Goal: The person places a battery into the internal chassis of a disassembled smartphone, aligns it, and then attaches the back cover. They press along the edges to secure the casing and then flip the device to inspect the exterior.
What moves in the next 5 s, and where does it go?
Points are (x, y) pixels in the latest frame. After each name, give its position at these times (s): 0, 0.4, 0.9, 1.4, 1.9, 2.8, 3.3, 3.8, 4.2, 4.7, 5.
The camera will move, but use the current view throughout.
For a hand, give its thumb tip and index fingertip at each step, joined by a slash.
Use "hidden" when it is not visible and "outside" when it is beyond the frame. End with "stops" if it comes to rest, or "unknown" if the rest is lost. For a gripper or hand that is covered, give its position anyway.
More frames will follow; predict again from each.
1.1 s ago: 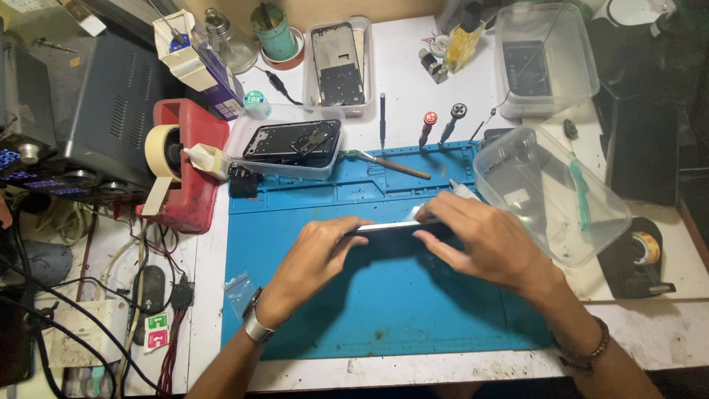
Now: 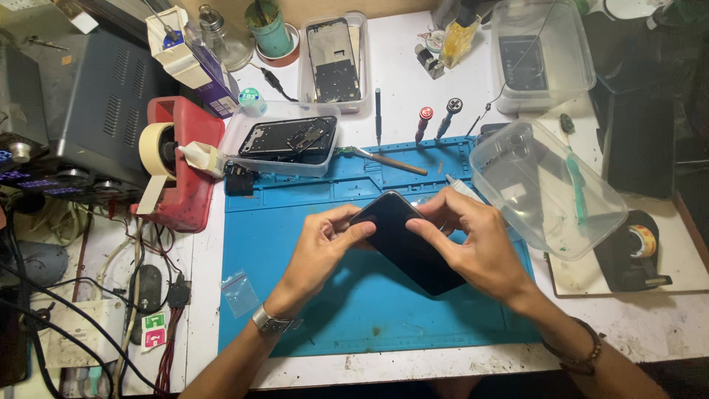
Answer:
black-screened smartphone: (407, 244) (394, 253) (374, 281) (383, 227) (381, 236) (387, 242) (368, 218) (370, 223) (359, 223) (381, 246) (378, 244)
left hand: (381, 223)/(384, 219) (371, 213)/(380, 208) (375, 233)/(380, 241) (372, 239)/(376, 231) (381, 244)/(386, 223) (380, 233)/(379, 209) (366, 212)/(364, 185) (372, 218)/(360, 186) (358, 212)/(349, 184) (389, 237)/(383, 212) (382, 230)/(378, 205)
right hand: (414, 224)/(419, 214) (409, 227)/(412, 220) (395, 237)/(387, 227) (401, 233)/(397, 206) (407, 230)/(399, 226) (407, 227)/(406, 220) (419, 217)/(397, 207) (411, 218)/(410, 228) (409, 228)/(397, 226) (397, 222)/(412, 242) (401, 232)/(406, 239)

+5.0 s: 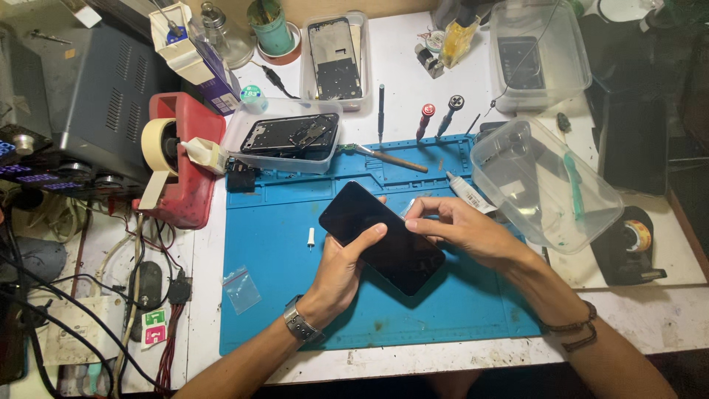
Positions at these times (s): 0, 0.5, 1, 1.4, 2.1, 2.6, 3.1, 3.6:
black-screened smartphone: (382, 238) (389, 247) (384, 242) (389, 246) (382, 238) (372, 227) (372, 226) (378, 235)
left hand: (386, 224)/(382, 201) (398, 235)/(394, 211) (389, 232)/(385, 203) (396, 236)/(391, 205) (383, 225)/(378, 202) (371, 212)/(365, 192) (371, 214)/(361, 190) (380, 222)/(373, 197)

